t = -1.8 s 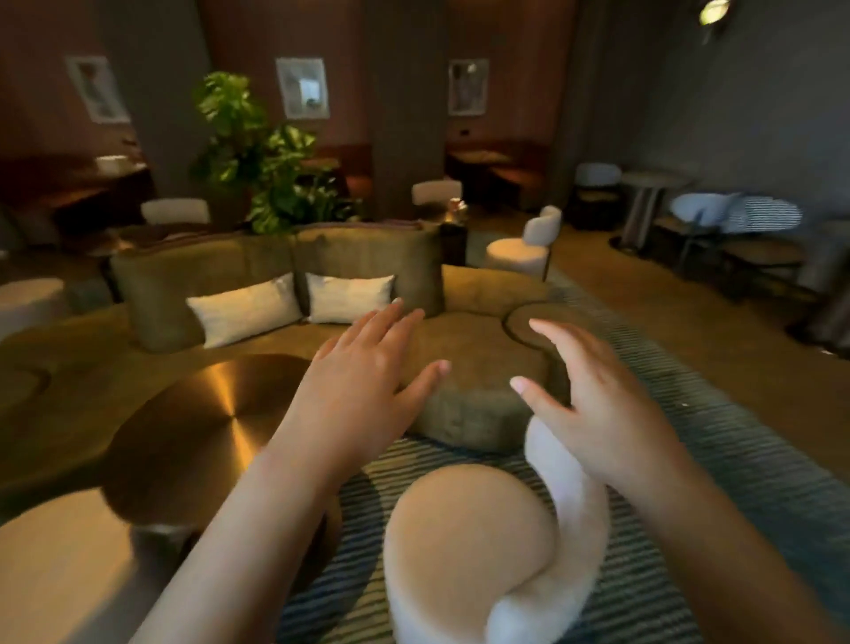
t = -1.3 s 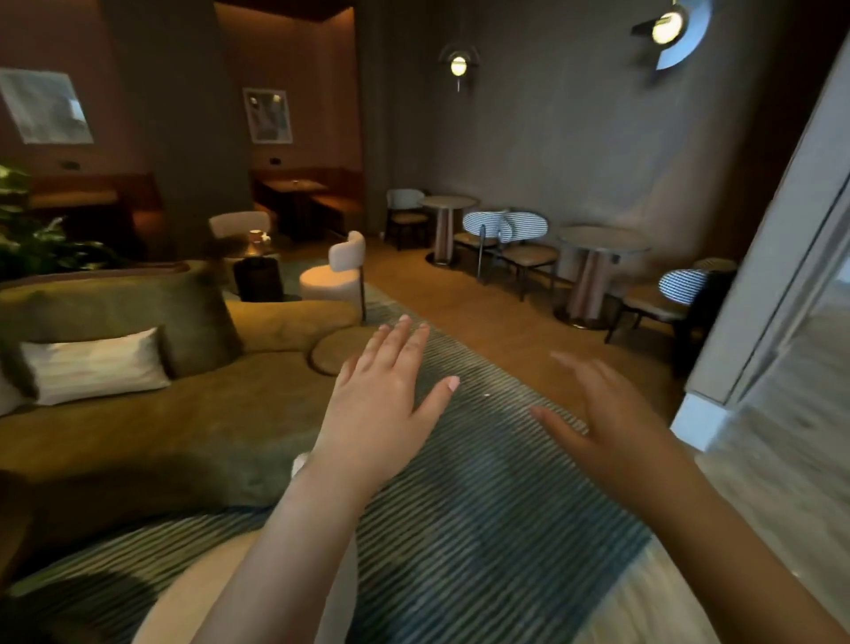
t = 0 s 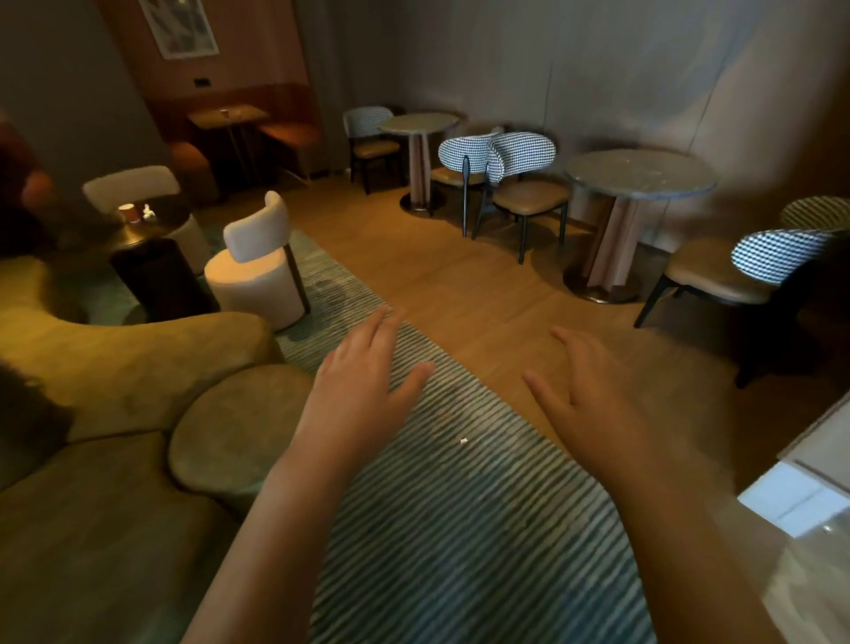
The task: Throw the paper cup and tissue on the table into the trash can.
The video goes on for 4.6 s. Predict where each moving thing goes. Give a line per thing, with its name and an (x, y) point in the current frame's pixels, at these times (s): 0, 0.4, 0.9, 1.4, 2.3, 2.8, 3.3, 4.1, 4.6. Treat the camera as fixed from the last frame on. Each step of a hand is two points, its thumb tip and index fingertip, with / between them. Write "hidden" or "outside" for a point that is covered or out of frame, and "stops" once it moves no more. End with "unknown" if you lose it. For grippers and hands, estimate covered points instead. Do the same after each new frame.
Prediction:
left hand: (433, 358)/(404, 300) (403, 256)/(380, 234) (381, 143)/(370, 129) (373, 114)/(366, 106) (302, 113)/(295, 109) (287, 99)/(279, 93) (252, 100)/(244, 95) (177, 112)/(166, 110) (149, 155)/(138, 155)
right hand: (522, 367)/(548, 320) (448, 243)/(455, 218) (407, 146)/(407, 131) (397, 112)/(397, 103) (323, 109)/(319, 103) (299, 93)/(296, 88) (265, 94)/(262, 89) (181, 106)/(172, 103) (154, 155)/(141, 155)

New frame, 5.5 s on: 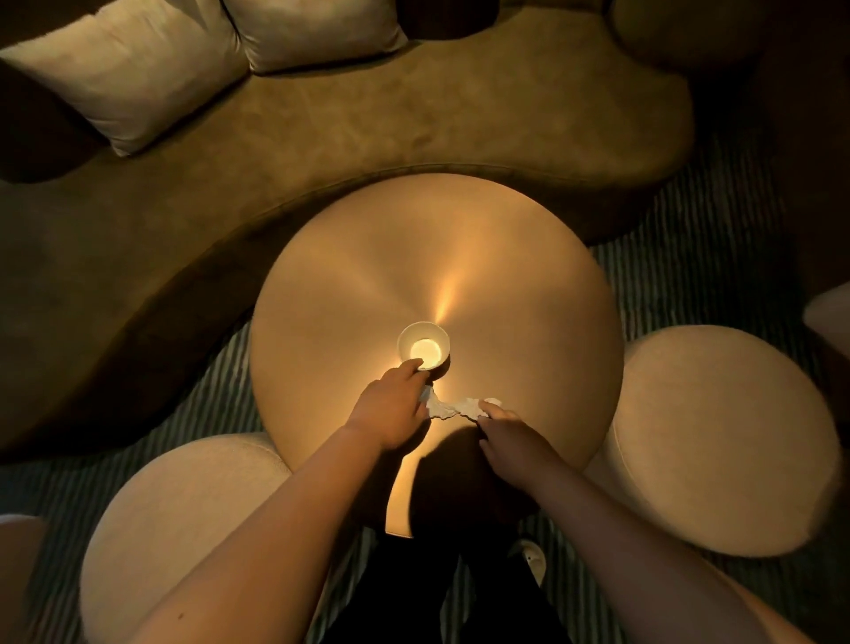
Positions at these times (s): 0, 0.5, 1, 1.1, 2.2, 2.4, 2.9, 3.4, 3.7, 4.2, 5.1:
red paper cup: (424, 347) (390, 375) outside hidden hidden hidden hidden hidden hidden outside outside
crumpled white tissue: (460, 408) (496, 384) outside outside hidden hidden hidden hidden outside outside outside
left hand: (429, 395)/(429, 369) (394, 404)/(392, 386) unknown
right hand: (480, 436)/(473, 422) (529, 406)/(518, 396) unknown

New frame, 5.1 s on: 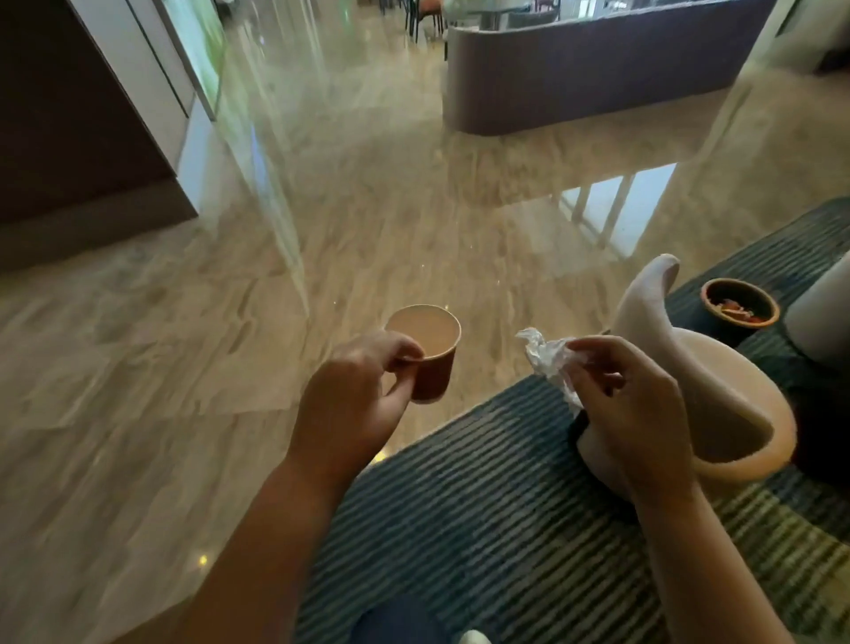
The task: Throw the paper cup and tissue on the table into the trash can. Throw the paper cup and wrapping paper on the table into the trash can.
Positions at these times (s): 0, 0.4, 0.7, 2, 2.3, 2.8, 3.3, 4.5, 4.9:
red paper cup: (426, 351) (442, 197) (504, 133) (757, 109) (793, 136) (774, 214) (781, 226) hidden hidden
crumpled white tissue: (550, 360) (508, 213) (547, 148) (770, 136) (805, 165) (793, 221) (791, 231) hidden hidden
left hand: (412, 376)/(419, 358) (435, 210)/(439, 197) (497, 141)/(498, 135) (748, 110)/(752, 111) (794, 133)/(793, 139) (774, 211)/(775, 216) (785, 225)/(790, 231) outside outside
right hand: (562, 367)/(561, 347) (514, 211)/(515, 201) (552, 144)/(555, 139) (772, 137)/(778, 130) (808, 166)/(813, 161) (794, 221)/(800, 218) (796, 231)/(802, 235) outside outside

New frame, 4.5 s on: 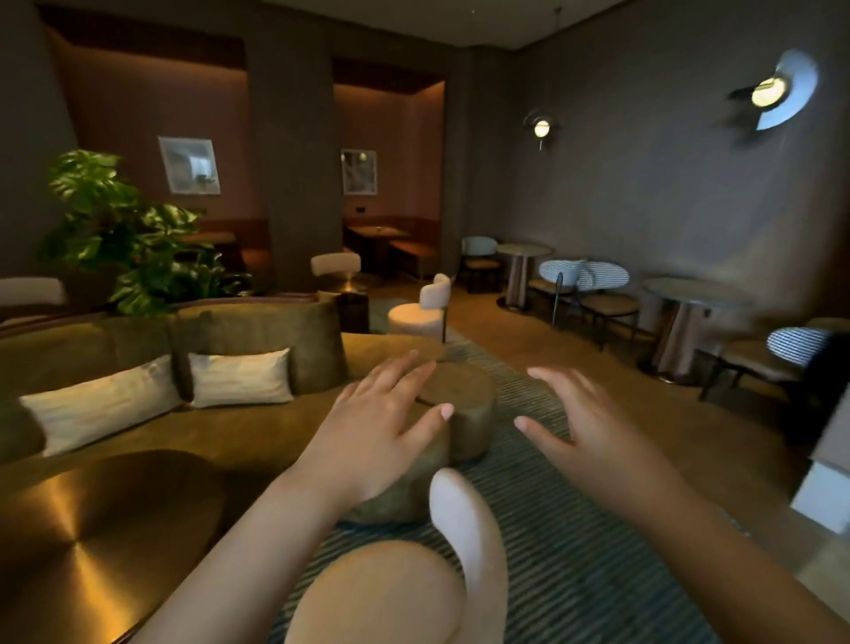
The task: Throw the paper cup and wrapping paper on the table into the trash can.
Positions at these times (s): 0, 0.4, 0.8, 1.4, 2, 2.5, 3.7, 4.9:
left hand: (449, 402)/(438, 349) (581, 326)/(552, 290) (591, 298)/(571, 280) (592, 277)/(578, 263) (569, 266)/(557, 257) (560, 247)/(554, 241) (483, 229)/(478, 224) (445, 218)/(441, 215)
right hand: (512, 415)/(519, 359) (591, 349)/(591, 312) (598, 307)/(598, 287) (610, 278)/(612, 268) (583, 267)/(581, 262) (571, 248)/(571, 243) (489, 229)/(488, 226) (451, 219)/(452, 214)

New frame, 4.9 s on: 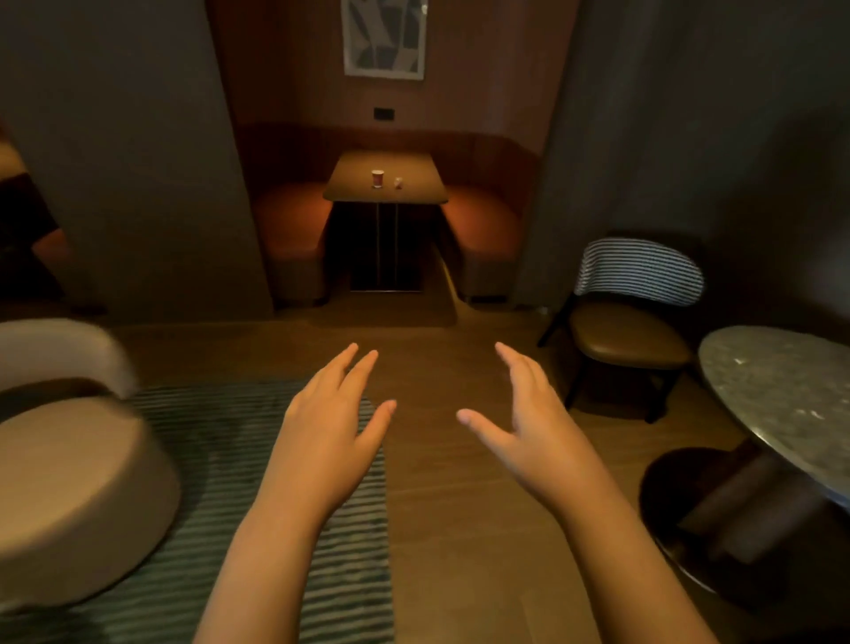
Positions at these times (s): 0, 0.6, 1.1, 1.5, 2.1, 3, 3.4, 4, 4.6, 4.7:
red paper cup: (377, 179) (377, 179) (377, 179) (377, 179) (377, 179) (377, 179) (376, 179) (378, 147) (372, 135) (375, 136)
crumpled red-patterned wrapping paper: (398, 183) (398, 183) (398, 183) (398, 183) (398, 183) (398, 183) (394, 184) (394, 141) (380, 126) (381, 127)
left hand: (396, 395)/(374, 337) (460, 223)/(451, 198) (402, 179)/(391, 164) (406, 153)/(400, 140) (393, 140)/(388, 131) (382, 167)/(379, 162) (379, 175)/(380, 175) (383, 142)/(381, 141) (382, 132)/(377, 130) (386, 133)/(381, 131)
right hand: (457, 409)/(498, 332) (496, 229)/(519, 210) (428, 197)/(438, 182) (428, 162)/(432, 155) (412, 142)/(416, 135) (397, 175)/(398, 169) (396, 184)/(394, 180) (395, 143)/(390, 138) (380, 131)/(373, 123) (380, 133)/(374, 124)

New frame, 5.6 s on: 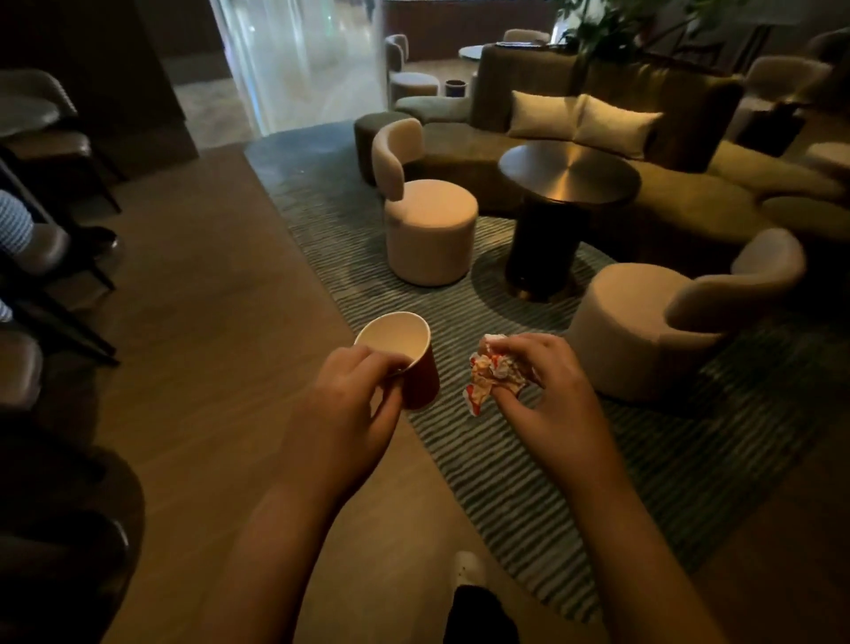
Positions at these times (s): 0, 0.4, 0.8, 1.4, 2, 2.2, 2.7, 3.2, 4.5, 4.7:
red paper cup: (401, 357) (368, 210) (258, 158) (270, 86) (257, 45) (258, 33) (288, 20) (281, 12) outside outside
crumpled red-patterned wrapping paper: (494, 373) (413, 217) (290, 159) (288, 87) (270, 45) (270, 34) (300, 18) (298, 14) outside outside
left hand: (397, 386)/(407, 362) (368, 220)/(373, 207) (260, 162)/(262, 153) (272, 88)/(275, 81) (260, 42)/(262, 44) (260, 32)/(262, 30) (288, 21)/(290, 17) (283, 13)/(283, 10) outside outside
right hand: (492, 388)/(488, 338) (412, 225)/(406, 196) (290, 165)/(280, 143) (288, 90)/(283, 76) (271, 50)/(266, 37) (269, 36)/(266, 25) (299, 22)/(297, 11) (298, 18)/(295, 9) outside outside

